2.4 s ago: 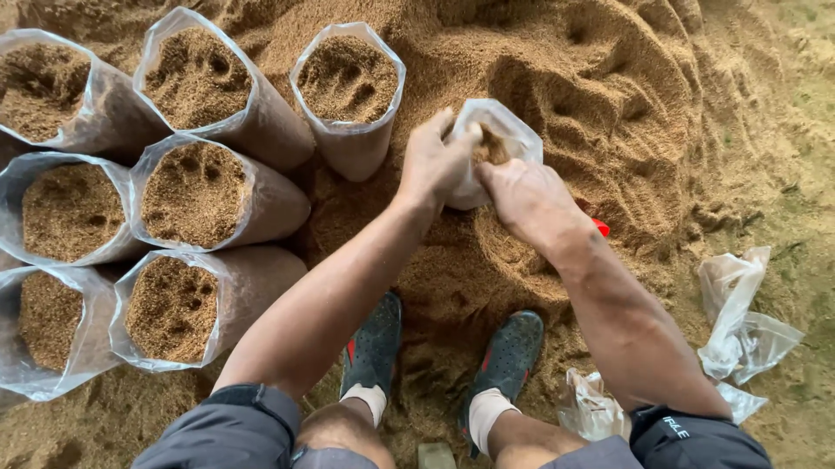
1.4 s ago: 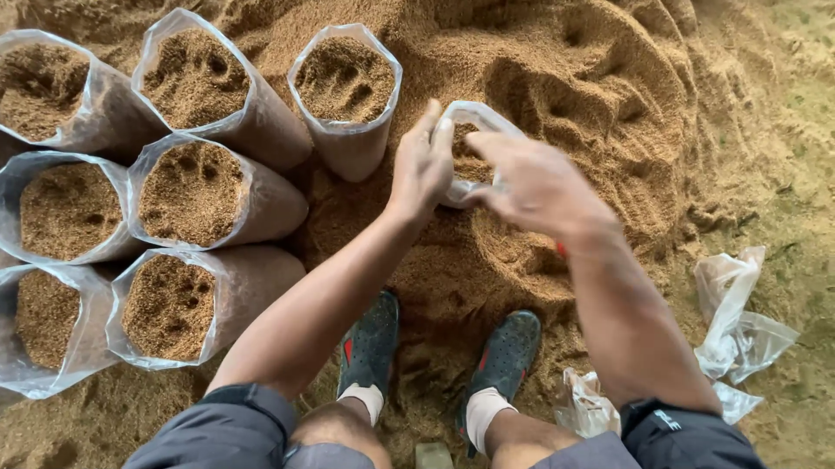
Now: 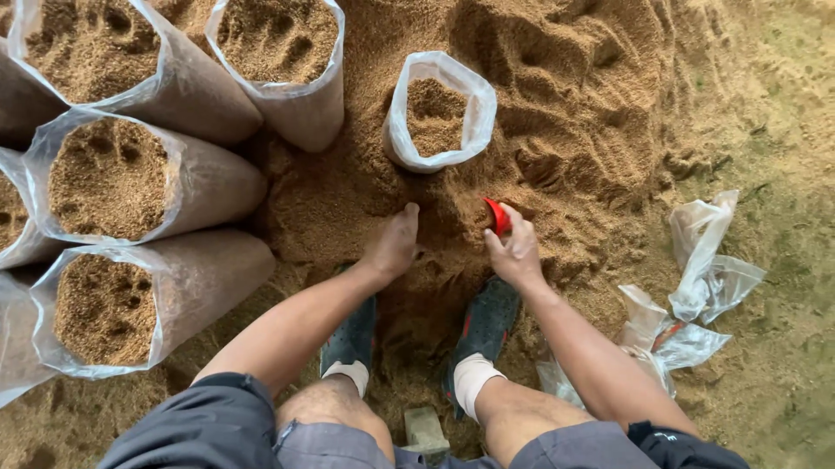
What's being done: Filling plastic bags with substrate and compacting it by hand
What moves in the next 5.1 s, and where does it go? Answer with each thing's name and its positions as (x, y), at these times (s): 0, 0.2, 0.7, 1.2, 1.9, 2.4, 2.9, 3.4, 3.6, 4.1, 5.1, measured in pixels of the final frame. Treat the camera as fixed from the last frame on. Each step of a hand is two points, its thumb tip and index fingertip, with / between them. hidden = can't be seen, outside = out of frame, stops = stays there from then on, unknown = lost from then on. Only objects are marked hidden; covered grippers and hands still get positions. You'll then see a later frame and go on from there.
clear plastic bag of substrate: (438, 115) (438, 115) (438, 115) (448, 104) (449, 105) (447, 104) (447, 94) (439, 94) (438, 103) (437, 98) (431, 107)
red plastic scoop: (496, 216) (492, 214) (509, 184) (549, 57) (560, 68) (516, 153) (535, 168) (557, 184) stops
left hand: (418, 251)/(411, 211) (438, 237)/(433, 203) (426, 206)/(424, 212) (416, 119)/(384, 95) (413, 115)/(378, 80) (398, 94)/(400, 71) (405, 88)/(417, 63) (410, 92)/(419, 70) (394, 80)/(405, 62) (394, 91)/(409, 93) (404, 108)/(378, 91)
right hand: (485, 235)/(499, 206) (481, 223)/(488, 201) (522, 183)/(514, 173) (566, 81)/(570, 41) (544, 87)/(595, 52) (481, 157)/(522, 101) (427, 147)/(430, 124) (431, 159)/(424, 111) (452, 159)/(456, 132) (420, 166)/(419, 154) (445, 132)/(448, 138)

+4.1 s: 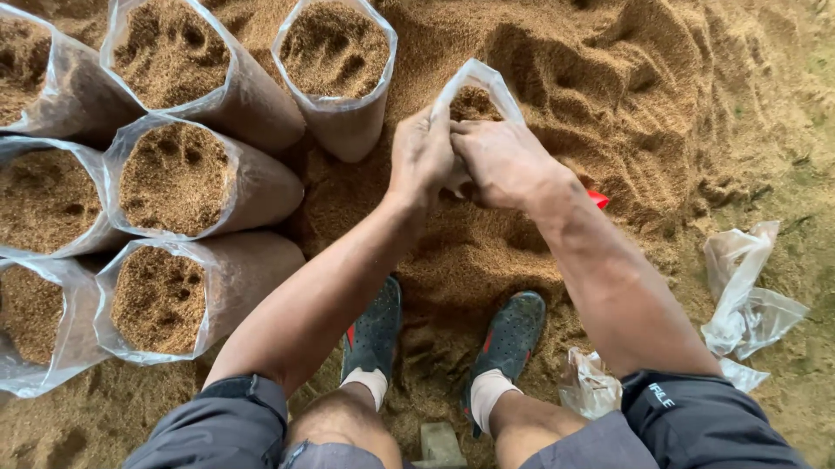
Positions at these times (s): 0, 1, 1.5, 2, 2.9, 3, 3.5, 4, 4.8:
clear plastic bag of substrate: (472, 120) (466, 128) (470, 131) (474, 131) (472, 132) (474, 131) (470, 134) (462, 127) (490, 132)
left hand: (435, 113)/(447, 115) (445, 128)/(420, 112) (432, 111)/(437, 105) (444, 102)/(452, 102) (438, 111)/(435, 103) (432, 109)/(438, 105) (433, 112)/(449, 109) (428, 99)/(447, 102) (519, 145)/(494, 122)
right hand: (457, 182)/(456, 170) (481, 151)/(483, 157) (482, 174)/(471, 162) (474, 180)/(468, 164) (473, 177)/(472, 181) (464, 184)/(466, 196) (470, 185)/(457, 143) (468, 180)/(464, 135) (573, 133)/(572, 122)

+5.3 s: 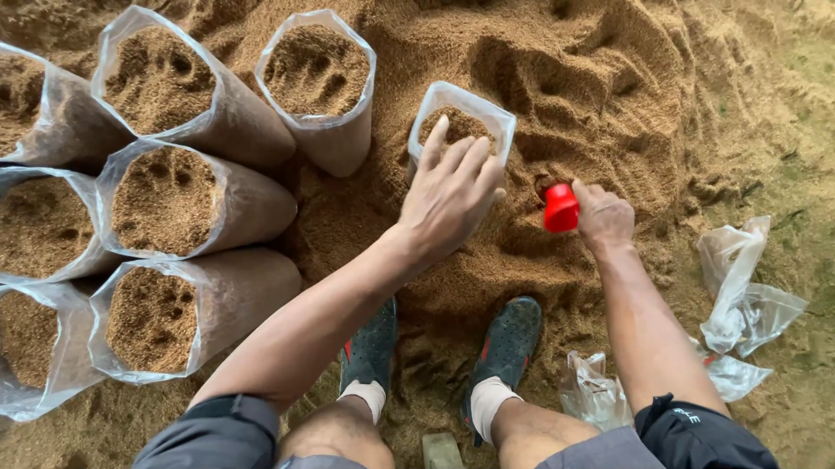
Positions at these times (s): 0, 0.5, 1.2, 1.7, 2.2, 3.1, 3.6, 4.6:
red plastic scoop: (561, 208) (542, 179) (526, 208) (581, 139) (530, 85) (529, 185) (572, 198) (572, 198)
left hand: (492, 183)/(488, 172) (431, 251)/(416, 229) (487, 237)/(492, 206) (425, 190)/(455, 168) (444, 161)/(441, 158) (439, 110)/(442, 112) (462, 65)/(466, 88) (418, 96)/(421, 113)
right hand: (585, 204)/(577, 187) (549, 196)/(554, 162) (521, 219)/(525, 203) (583, 147)/(575, 123) (518, 111)/(543, 68) (536, 171)/(562, 142) (436, 208)/(443, 118) (455, 183)/(431, 136)

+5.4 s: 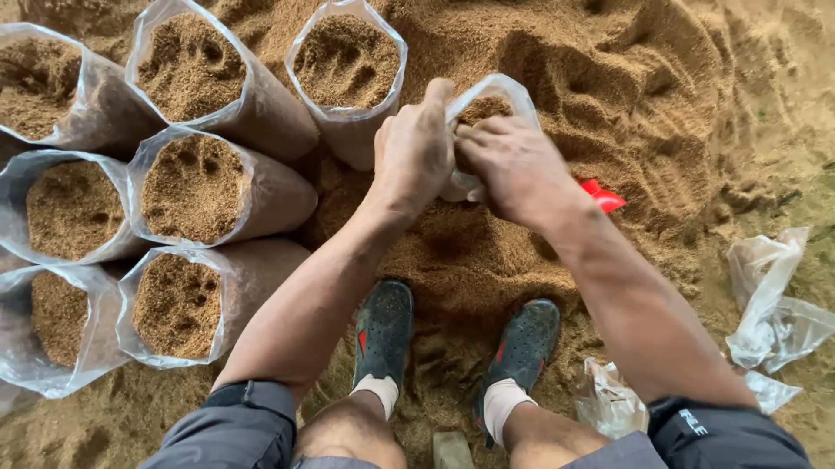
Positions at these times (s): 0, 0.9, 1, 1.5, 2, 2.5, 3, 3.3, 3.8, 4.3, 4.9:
left hand: (443, 116)/(440, 103) (439, 127)/(431, 88) (439, 125)/(428, 91) (440, 130)/(427, 85) (435, 131)/(419, 101) (435, 126)/(428, 94) (440, 131)/(428, 103) (437, 133)/(427, 105) (452, 132)/(423, 117) (451, 131)/(441, 136) (500, 161)/(460, 133)
right hand: (474, 183)/(457, 133) (481, 176)/(462, 147) (476, 187)/(457, 131) (508, 172)/(499, 168) (474, 200)/(458, 133) (480, 193)/(459, 146) (478, 203)/(466, 131) (494, 207)/(483, 171) (494, 151)/(516, 124) (521, 115)/(524, 105) (510, 122)/(552, 80)

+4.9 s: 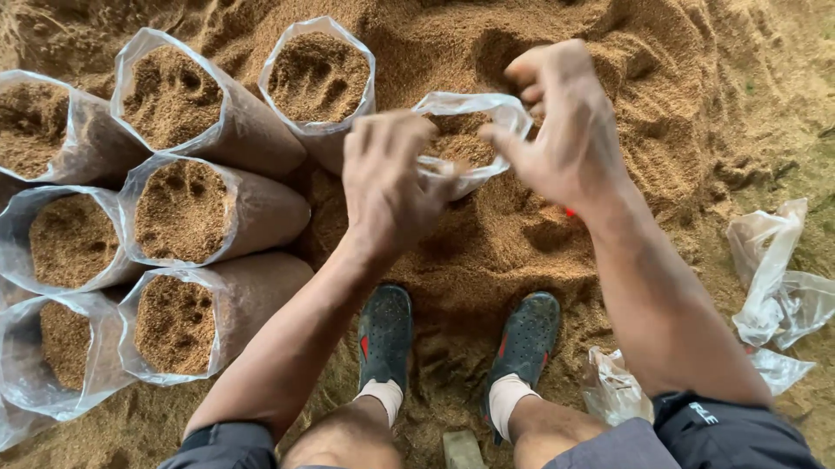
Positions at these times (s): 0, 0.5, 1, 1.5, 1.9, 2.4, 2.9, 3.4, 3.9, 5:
clear plastic bag of substrate: (465, 141) (465, 141) (465, 141) (465, 141) (465, 141) (465, 141) (465, 141) (468, 115) (454, 116) (437, 134)
red plastic scoop: (570, 212) (570, 212) (576, 195) (564, 134) (532, 140) (530, 201) (581, 128) (561, 44) (570, 48) hidden
left hand: (470, 162)/(428, 138) (464, 194)/(452, 177) (520, 205)/(504, 112) (462, 277)/(443, 248) (450, 258)/(449, 231) (492, 227)/(505, 195) (466, 191)/(466, 157) (469, 145)/(467, 137) (462, 160)/(461, 158) (419, 119)/(415, 89)
right hand: (478, 122)/(512, 77) (477, 180)/(467, 153) (603, 214)/(579, 166) (584, 130)/(588, 100) (536, 166)/(525, 127) (523, 208)/(524, 187) (590, 143)/(582, 134) (546, 73)/(555, 37) (540, 85)/(590, 29) (469, 138)/(463, 123)

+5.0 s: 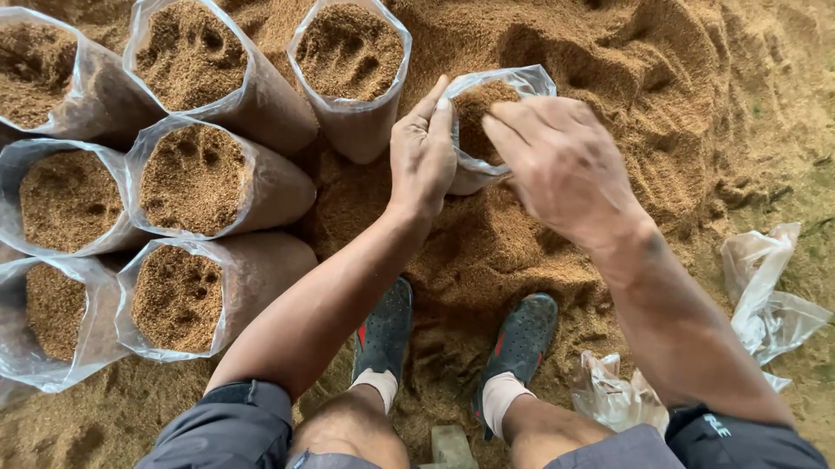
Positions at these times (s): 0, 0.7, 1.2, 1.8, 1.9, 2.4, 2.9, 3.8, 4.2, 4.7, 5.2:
clear plastic bag of substrate: (487, 126) (489, 124) (493, 127) (476, 125) (480, 126) (513, 134) (474, 134) (489, 139) (496, 129) stops
red plastic scoop: hidden hidden hidden hidden hidden (561, 187) hidden hidden (544, 181) (652, 91) (568, 37)
left hand: (447, 110)/(444, 79) (455, 96)/(451, 68) (451, 81)/(482, 91) (437, 72)/(467, 73) (438, 75)/(469, 76) (490, 95)/(487, 72) (495, 140)/(484, 130) (451, 94)/(443, 60) (456, 246)/(436, 250) (418, 264)/(419, 259) (428, 248)/(431, 241)
right hand: (498, 135)/(493, 118) (479, 184)/(471, 119) (484, 162)/(470, 146) (494, 154)/(491, 129) (495, 146)/(508, 140) (557, 147)/(545, 138) (564, 125)/(553, 153) (503, 172)/(527, 136) (550, 190)/(562, 161) (650, 93)/(680, 91) (568, 56)/(587, 16)

